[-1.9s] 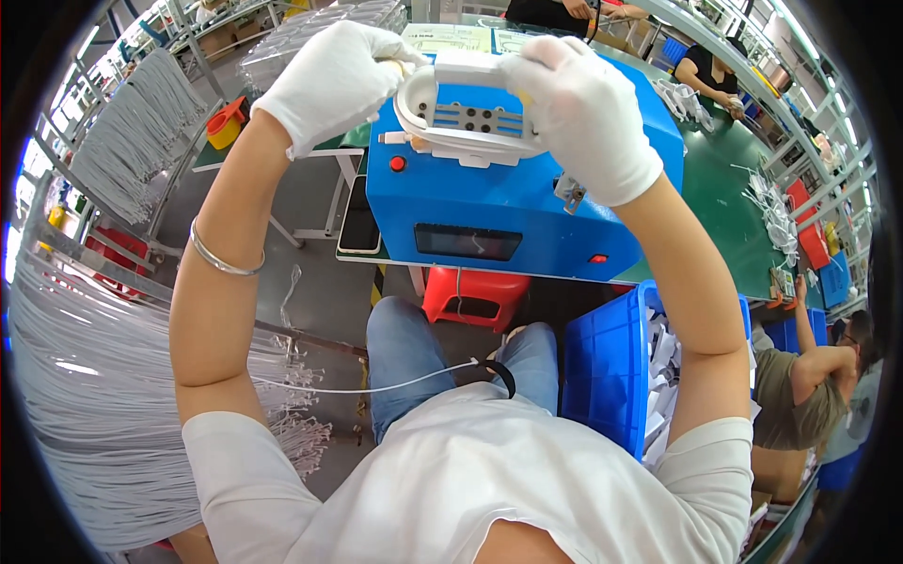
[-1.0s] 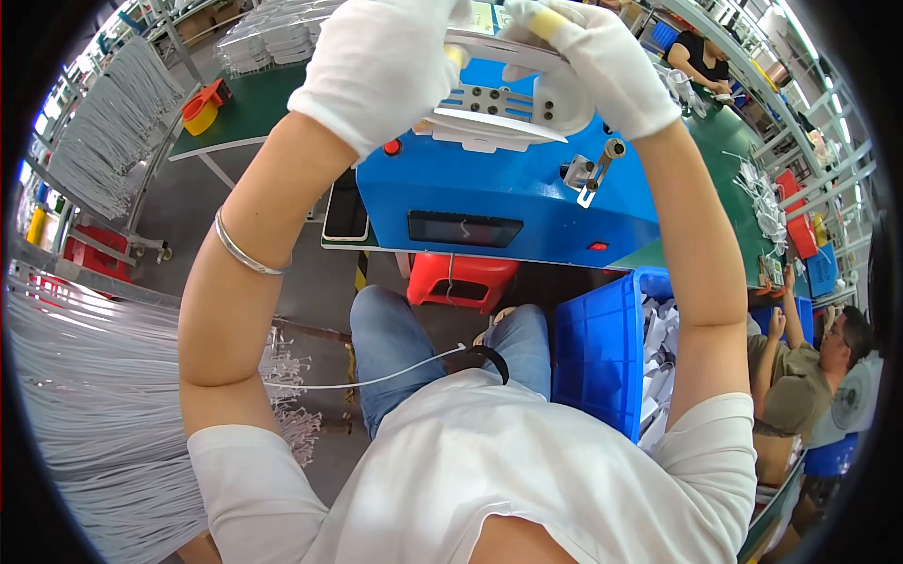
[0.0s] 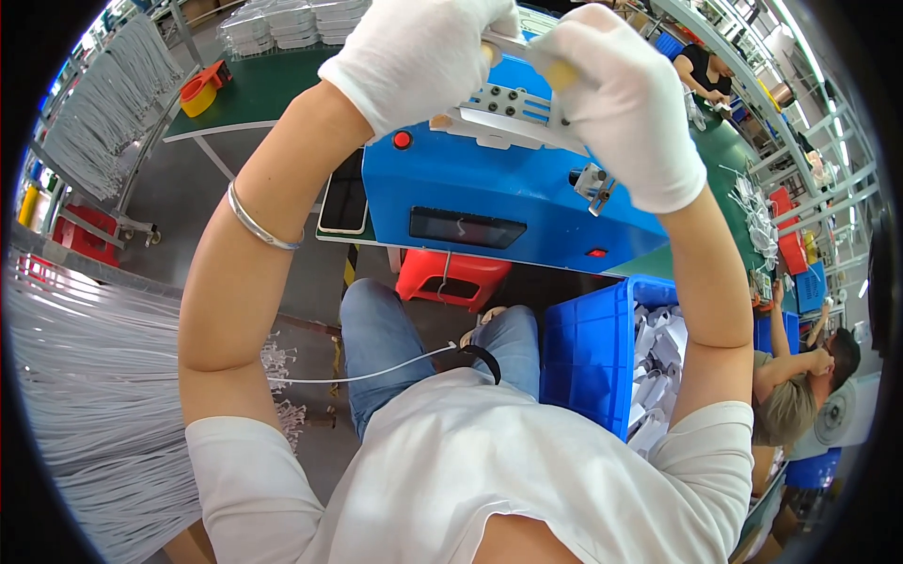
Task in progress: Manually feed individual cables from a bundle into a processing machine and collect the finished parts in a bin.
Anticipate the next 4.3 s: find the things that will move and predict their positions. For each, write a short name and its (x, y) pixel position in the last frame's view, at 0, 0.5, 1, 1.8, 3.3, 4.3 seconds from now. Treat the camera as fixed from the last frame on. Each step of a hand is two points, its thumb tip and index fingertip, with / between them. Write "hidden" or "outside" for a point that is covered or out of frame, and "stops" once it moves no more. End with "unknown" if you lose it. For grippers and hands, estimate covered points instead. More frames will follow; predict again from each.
white cardboard cable holder: (505, 93) (502, 91) (494, 97) (700, 135) (688, 208) (688, 208)
white charging cable: (505, 47) (431, 91) (420, 87) (711, 190) (690, 220) (690, 220)
left hand: (498, 42)/(499, 30) (421, 34)/(425, 9) (438, 144)/(446, 127) (405, 335)/(411, 254) (488, 311)/(485, 294) (473, 322)/(478, 308)
right hand: (542, 57)/(554, 55) (550, 40)/(534, 41) (557, 82)/(536, 53) (728, 171)/(721, 177) (689, 362)/(703, 353) (658, 387)/(658, 393)

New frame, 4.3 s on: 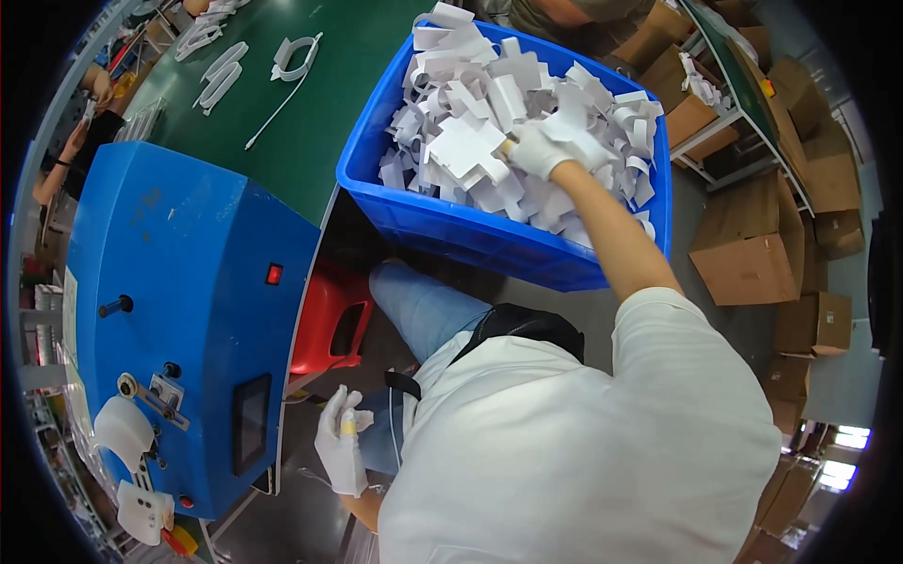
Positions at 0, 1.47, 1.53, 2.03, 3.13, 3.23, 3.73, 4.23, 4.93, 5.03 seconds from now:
white cardboard cable holder: (567, 127) (215, 381) (199, 441) (169, 500) (133, 500) (133, 495) (136, 494) (131, 486) stops
white charging cable: (392, 430) (392, 430) (392, 430) (392, 430) (392, 430) (392, 430) (392, 430) (419, 450) outside outside
left hand: (347, 409)/(338, 389) (256, 440)/(207, 403) (206, 475)/(173, 455) (201, 499)/(184, 460) (114, 516)/(119, 494) (119, 514)/(123, 488) (174, 488)/(179, 455) (451, 510)/(448, 517) outside outside
right hand: (498, 147)/(506, 146) (241, 331)/(224, 310) (226, 373)/(207, 368) (154, 465)/(103, 417) (95, 421)/(91, 406) (97, 416)/(92, 404) (99, 469)/(83, 456) (178, 315)/(162, 313) (272, 359)/(266, 361) (277, 355)/(271, 355)

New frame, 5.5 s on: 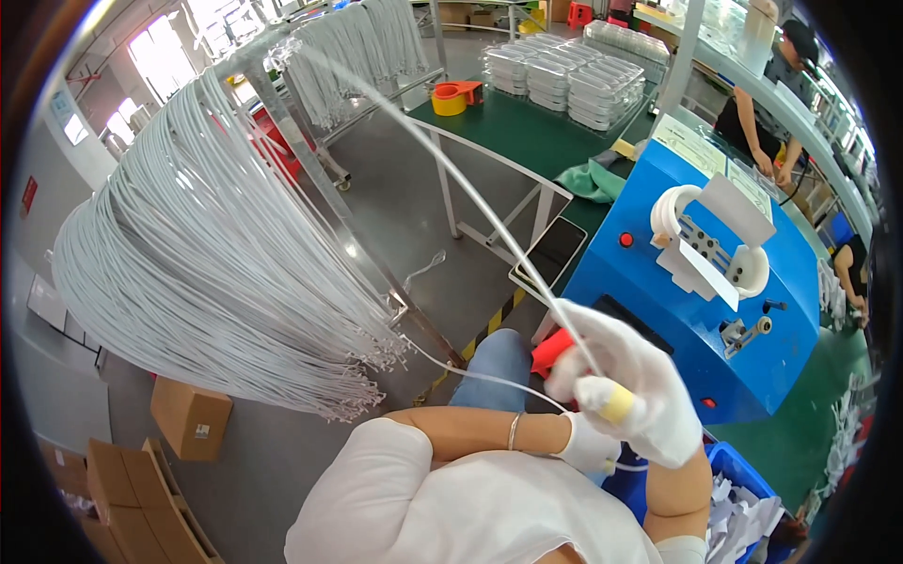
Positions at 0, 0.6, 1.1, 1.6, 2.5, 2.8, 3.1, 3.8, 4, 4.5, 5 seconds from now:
white charging cable: (501, 233) (648, 384) (715, 361) (750, 323) (801, 328) (812, 323) (800, 333) (770, 327) (767, 323) (774, 324) (814, 301)
left hand: (619, 445)/(615, 445) (356, 223)/(368, 251) (649, 270)/(647, 283) (655, 212)/(649, 218) (633, 227)/(620, 175) (527, 207)/(522, 174) (554, 345)/(554, 338) (572, 436)/(582, 427) (557, 435)/(569, 427) (600, 452)/(615, 448) (756, 182)/(772, 195)
right hand: (587, 382)/(575, 305) (751, 460)/(738, 437) (707, 454)/(707, 452) (750, 425)/(741, 434) (806, 355)/(804, 358) (819, 376)/(815, 380) (816, 407)/(810, 412) (787, 392)/(778, 404) (788, 385)/(778, 400) (786, 376)/(771, 390) (801, 235)/(806, 227)

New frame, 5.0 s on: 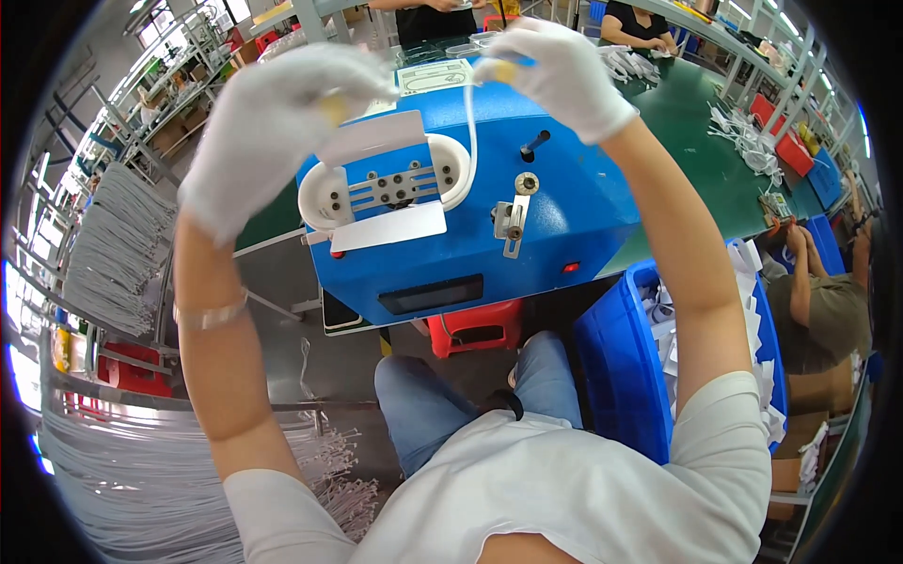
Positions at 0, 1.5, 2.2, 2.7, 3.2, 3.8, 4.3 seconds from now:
white cardboard cable holder: (381, 180) (387, 189) (392, 187) (395, 187) (394, 185) (362, 215) (665, 176)
white charging cable: (470, 148) (469, 189) (372, 145) (472, 179) (329, 207) (284, 198) (662, 201)
left hand: (350, 102)/(379, 90) (338, 138)/(333, 107) (365, 163)/(355, 140) (359, 160)/(355, 145) (308, 217)/(306, 179) (373, 271)/(345, 210) (416, 365)/(408, 315)
right hand: (495, 65)/(493, 54) (390, 126)/(391, 133) (402, 136)/(391, 130) (391, 139)/(399, 132) (401, 157)/(400, 140) (406, 161)/(395, 156) (672, 186)/(667, 196)

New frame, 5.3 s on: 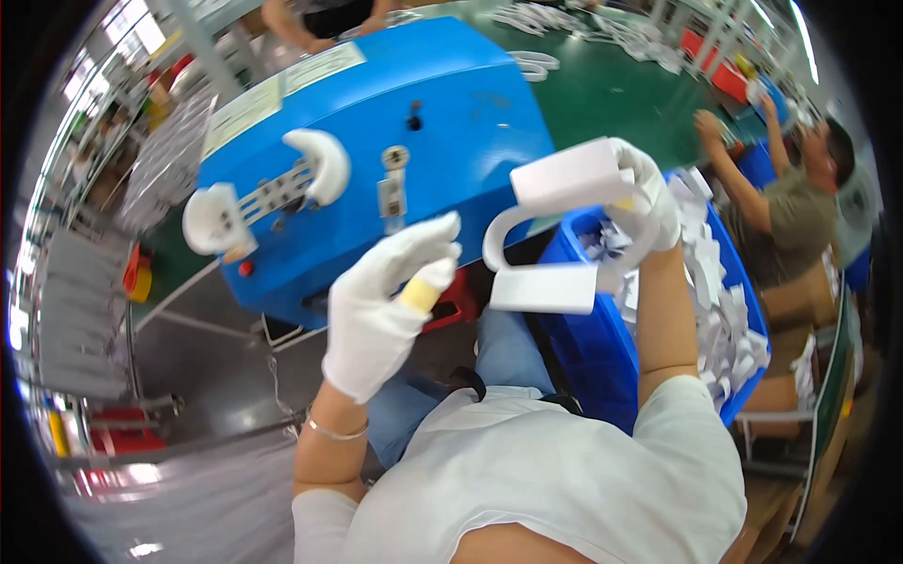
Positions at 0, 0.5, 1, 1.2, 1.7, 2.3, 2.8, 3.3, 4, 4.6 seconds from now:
white cardboard cable holder: (560, 228) (284, 199) (256, 199) stops
white charging cable: hidden hidden hidden hidden hidden (122, 514) (175, 426) (338, 401) (346, 281) (432, 195)
left hand: (447, 264)/(445, 227) (244, 257)/(230, 223) (200, 201)/(207, 192) (198, 215)/(202, 203) (284, 247)/(304, 237) (132, 512)/(138, 518) (324, 400)/(332, 401) (194, 512)/(197, 502) (201, 309)/(230, 302) (219, 241)/(225, 241)
right hand: (598, 187)/(603, 174) (417, 268)/(377, 268) (332, 130)/(326, 108) (331, 136)/(329, 121) (266, 133)/(280, 130) (364, 137)/(317, 106) (213, 418)/(194, 352) (550, 218)/(497, 217) (511, 245)/(513, 249) (570, 175)/(567, 189)

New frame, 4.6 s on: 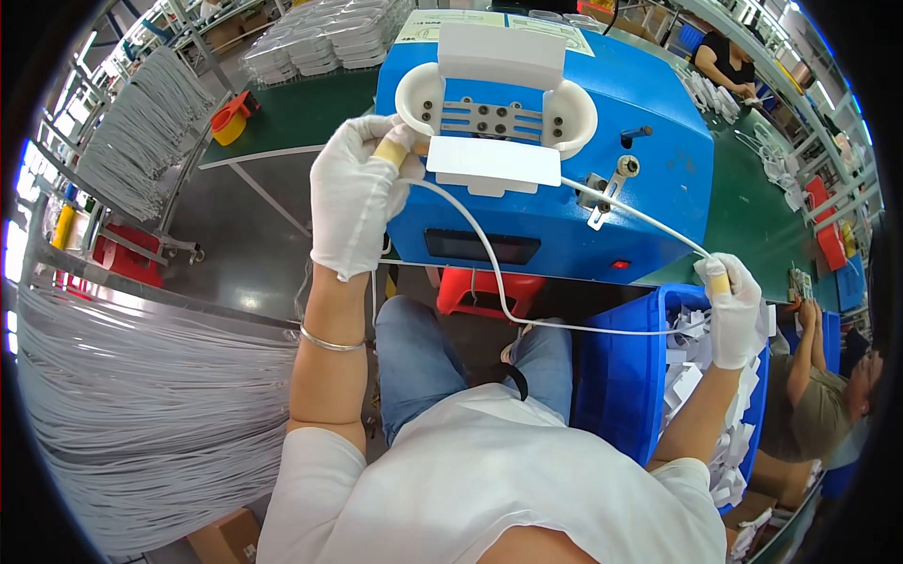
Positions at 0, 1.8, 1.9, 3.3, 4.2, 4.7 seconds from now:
white charging cable: (628, 211) (617, 153) (612, 154) (586, 110) (411, 116) (586, 130)
left hand: (403, 122)/(403, 126) (522, 364)/(528, 349) (521, 364)/(527, 350) (533, 1)/(568, 6) (403, 59)/(424, 57) (469, 73)/(477, 60)
right hand: (713, 259)/(703, 268) (685, 195)/(673, 210) (682, 192)/(669, 208) (621, 31)/(623, 26) (557, 93)/(544, 73) (535, 52)/(530, 69)

